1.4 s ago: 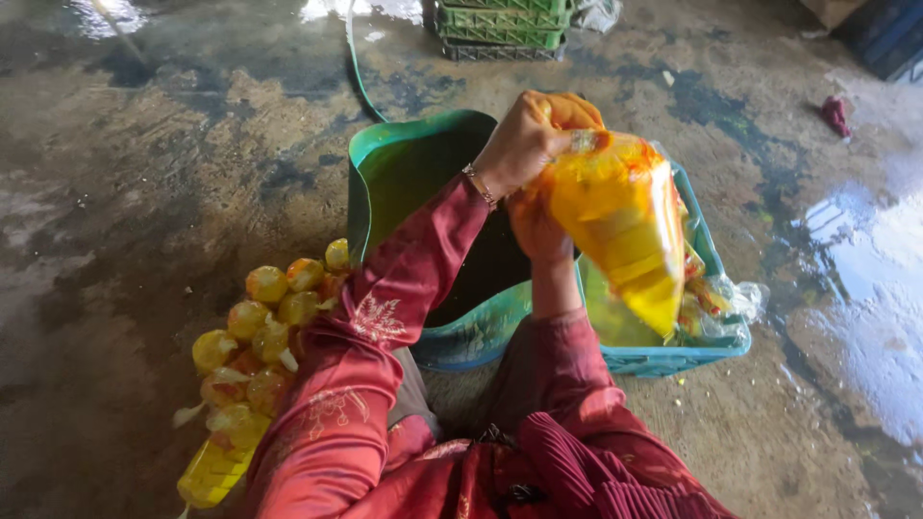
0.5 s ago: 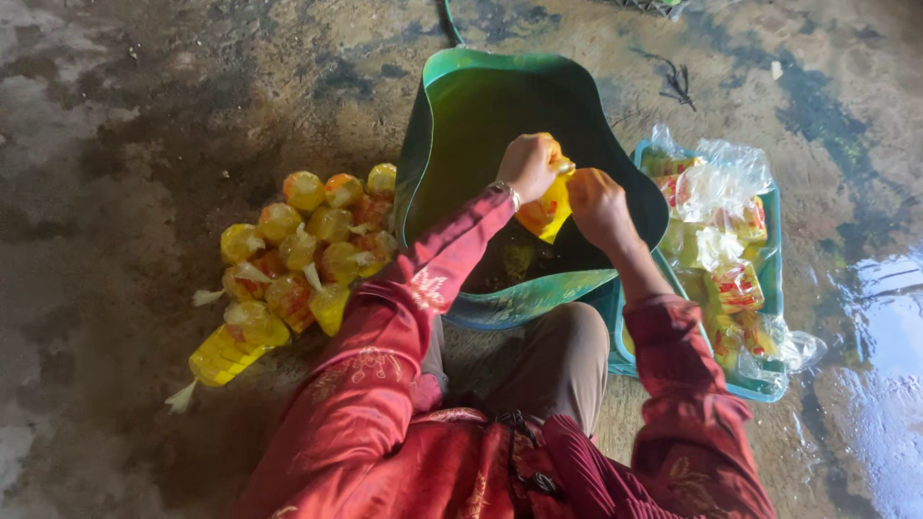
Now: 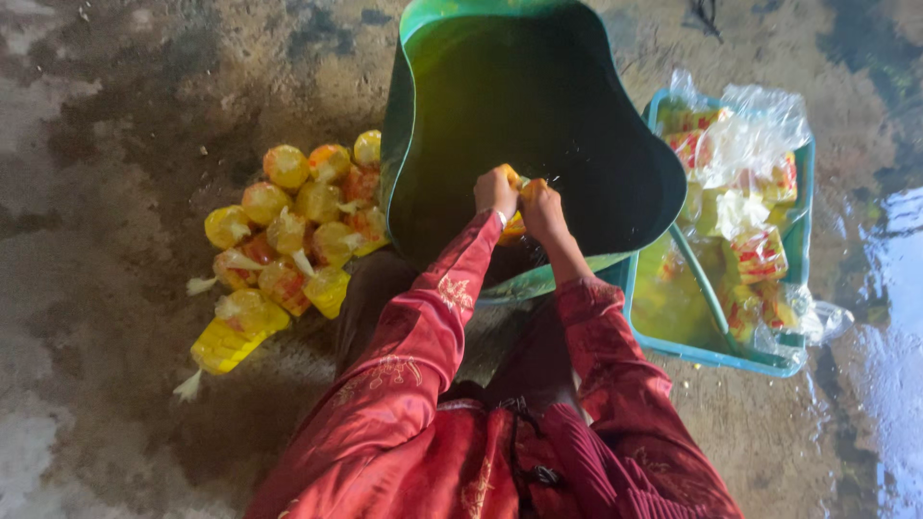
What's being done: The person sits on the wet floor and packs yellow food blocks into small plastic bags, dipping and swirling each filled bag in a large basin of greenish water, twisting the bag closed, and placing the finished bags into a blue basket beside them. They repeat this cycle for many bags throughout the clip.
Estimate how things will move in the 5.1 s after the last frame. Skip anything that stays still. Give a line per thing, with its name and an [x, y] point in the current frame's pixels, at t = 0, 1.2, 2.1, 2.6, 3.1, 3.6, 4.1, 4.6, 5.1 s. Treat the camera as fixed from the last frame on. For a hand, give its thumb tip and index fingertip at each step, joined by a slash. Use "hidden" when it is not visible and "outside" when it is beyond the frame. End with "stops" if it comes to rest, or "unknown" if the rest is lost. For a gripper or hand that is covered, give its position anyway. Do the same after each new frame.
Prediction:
left hand: [521, 176]/[520, 173] [526, 180]/[525, 159] [529, 181]/[526, 151] [532, 189]/[519, 160] [514, 187]/[498, 161] [511, 190]/[497, 163] [504, 190]/[489, 166] [502, 193]/[498, 171] [509, 194]/[510, 166]
right hand: [508, 185]/[518, 177] [523, 185]/[530, 186] [531, 189]/[532, 188] [532, 190]/[535, 188] [519, 191]/[515, 195] [513, 191]/[509, 194] [512, 191]/[504, 196] [500, 197]/[501, 196] [498, 200]/[500, 192]

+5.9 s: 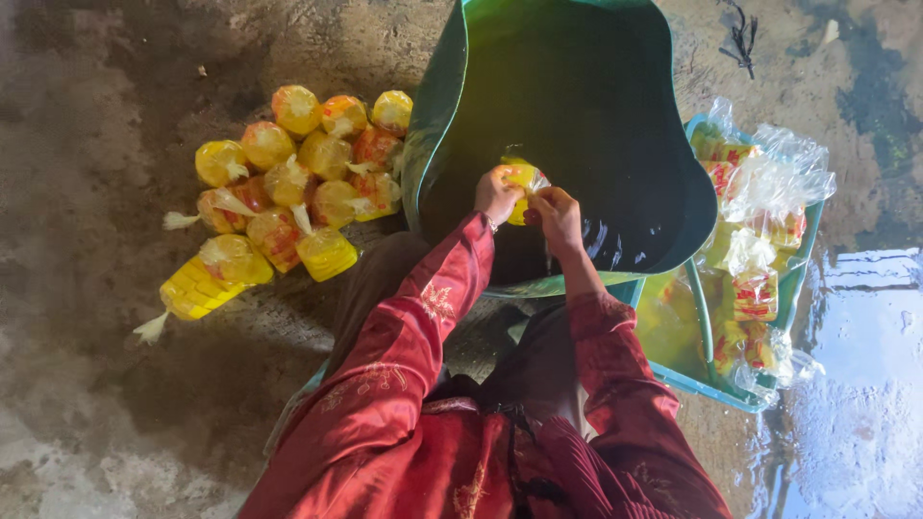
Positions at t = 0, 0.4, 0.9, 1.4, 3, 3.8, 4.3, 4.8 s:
printed plastic bag of yellow food blocks: [521, 192] [523, 196] [535, 205] [552, 211] [301, 184] hidden hidden hidden
printed plastic bag of yellow food blocks: [669, 298] [669, 298] [669, 298] [669, 298] [669, 298] [669, 298] [669, 298] [659, 317]
left hand: [530, 181]/[526, 161] [527, 174]/[526, 156] [542, 186]/[548, 185] [550, 205]/[556, 194] [273, 151]/[281, 153] [286, 255]/[287, 250] [269, 196]/[260, 179] [368, 242]/[368, 229]
right hand: [527, 186]/[525, 187] [524, 198]/[532, 201] [534, 184]/[525, 194] [564, 174]/[568, 197] [710, 277]/[705, 280] [714, 388]/[718, 379] [646, 342]/[666, 335] [630, 341]/[628, 338]

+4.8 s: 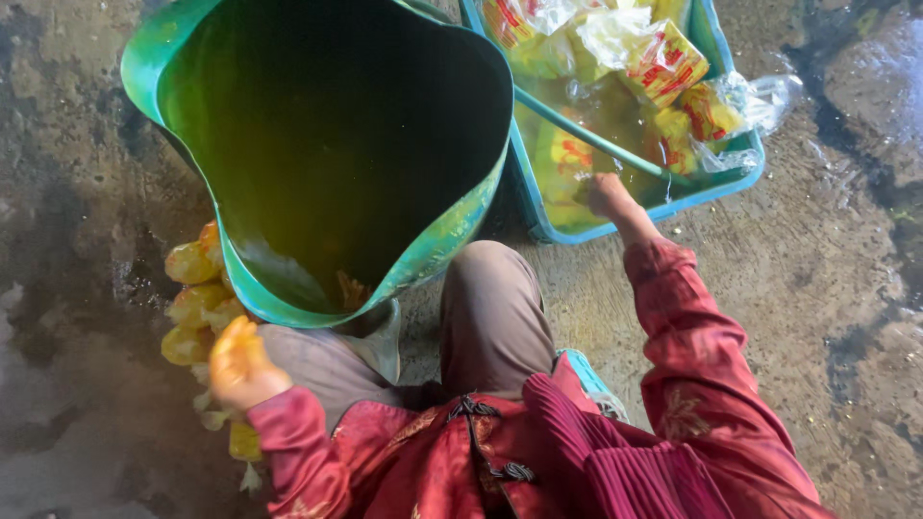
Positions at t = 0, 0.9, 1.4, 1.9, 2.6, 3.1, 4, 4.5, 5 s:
printed plastic bag of yellow food blocks: [571, 154] [628, 191] [656, 251] [635, 241] [727, 291] [781, 350] [707, 272] [621, 217] [584, 176]
left hand: [250, 329]/[239, 322] [603, 188]/[639, 182] [633, 194]/[687, 188] [607, 174]/[671, 169] [722, 224]/[727, 216] [681, 264]/[667, 227] [661, 214]/[693, 217] [597, 172]/[652, 169] [542, 147]/[571, 139]
right hand: [581, 189]/[580, 187] [722, 147]/[710, 137] [880, 336]/[879, 334] [727, 315]/[760, 283] [724, 274]/[723, 235] [718, 308]/[754, 280] [769, 262]/[714, 237] [704, 254]/[667, 256] [637, 198]/[660, 162]

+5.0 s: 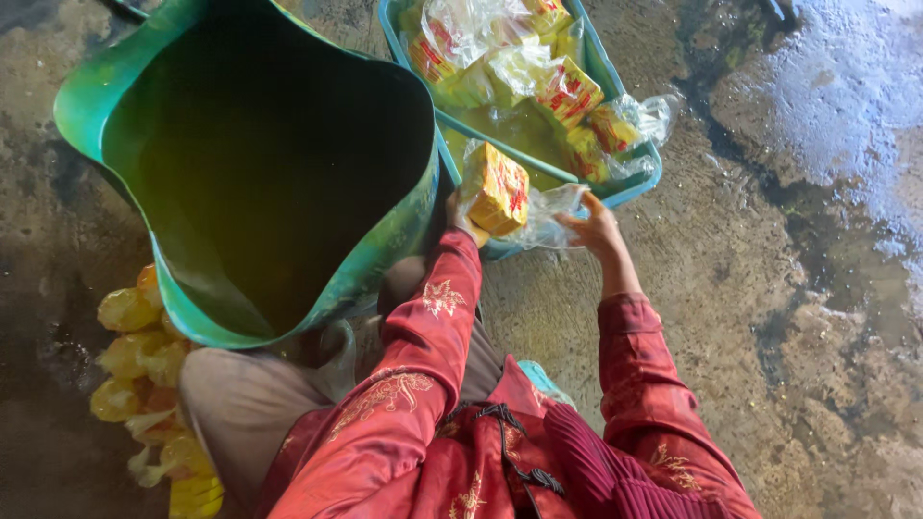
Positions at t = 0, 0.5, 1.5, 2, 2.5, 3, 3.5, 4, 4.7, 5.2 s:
printed plastic bag of yellow food blocks: [498, 190] [496, 192] [514, 189] [533, 182] [513, 182] [519, 202] [645, 239] [646, 205] [530, 157] [487, 142]
left hand: [466, 172]/[490, 164] [474, 153]/[470, 158] [554, 254]/[557, 255] [530, 173]/[576, 154] [488, 169]/[531, 151] [499, 166]/[545, 153] [643, 200]/[609, 166] [619, 188]/[636, 177] [482, 172]/[501, 162] [457, 152]/[463, 122]
right hand: [551, 210]/[568, 179] [490, 203]/[522, 212] [533, 132]/[532, 143] [676, 125]/[664, 124] [705, 198]/[687, 190] [647, 219]/[655, 223] [662, 243]/[647, 206] [674, 223]/[660, 198] [623, 229]/[613, 224] [654, 229]/[615, 228]

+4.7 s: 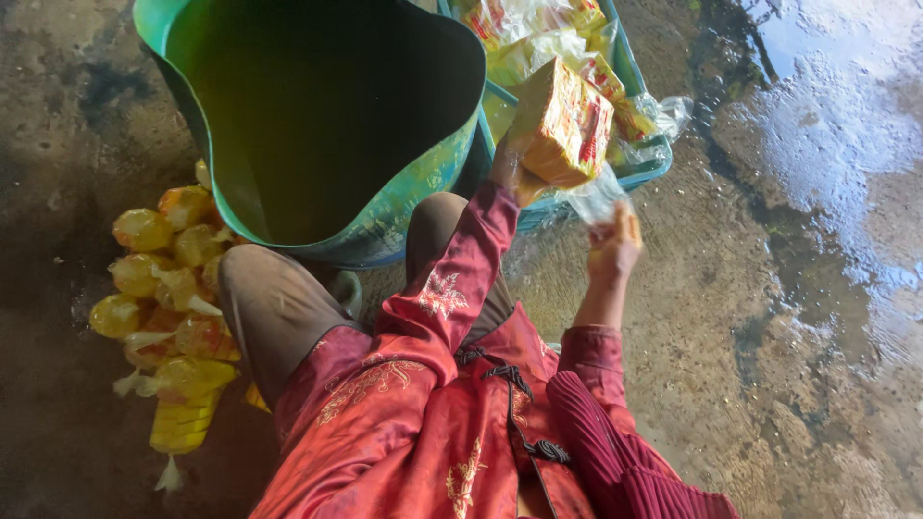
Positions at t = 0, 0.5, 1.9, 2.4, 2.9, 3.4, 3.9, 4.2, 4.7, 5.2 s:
printed plastic bag of yellow food blocks: [564, 124] [530, 102] [361, 154] [372, 180] [360, 159] [327, 112] [322, 128] [335, 139] [345, 139] [343, 131]
left hand: [522, 128]/[539, 122] [504, 105]/[511, 83] [329, 96]/[322, 44] [352, 159]/[360, 157] [318, 82]/[324, 72] [277, 33]/[283, 32] [302, 79]/[214, 4] [361, 70]/[338, 55] [355, 75]/[349, 61] [357, 86]/[346, 66]
right hand: [635, 202]/[625, 199] [660, 207]/[624, 208] [354, 85]/[366, 109] [363, 163]/[373, 169] [346, 106]/[335, 87] [331, 33]/[327, 24] [283, 43]/[300, 36] [251, 61]/[261, 49] [367, 59]/[366, 46] [382, 21]/[397, 51]

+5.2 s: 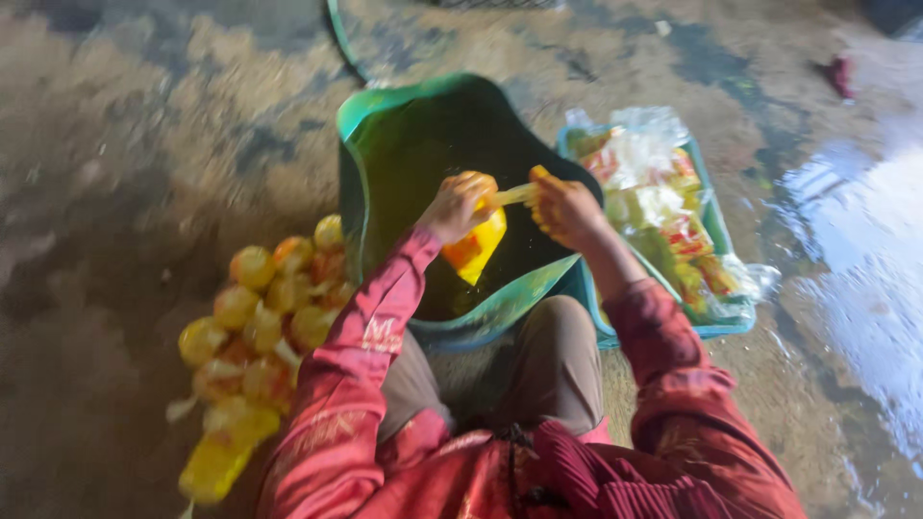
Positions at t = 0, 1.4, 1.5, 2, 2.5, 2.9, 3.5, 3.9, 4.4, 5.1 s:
printed plastic bag of yellow food blocks: [475, 242] [496, 233] [485, 225] [472, 249] [479, 255] [474, 255] [472, 260] [473, 255] [470, 247] [483, 257]
left hand: [497, 211]/[491, 194] [494, 189]/[491, 182] [487, 189]/[483, 185] [469, 225]/[471, 224] [471, 242]/[473, 228] [476, 232]/[476, 219] [471, 238]/[467, 216] [472, 235]/[465, 216] [467, 234]/[460, 220] [484, 240]/[474, 230]
right hand: [537, 172]/[542, 195] [521, 209]/[515, 195] [498, 210]/[499, 202] [464, 231]/[465, 234] [476, 235]/[476, 220] [475, 235]/[478, 234] [476, 235]/[476, 238] [484, 237]/[480, 233] [482, 222]/[471, 262] [483, 227]/[487, 237]

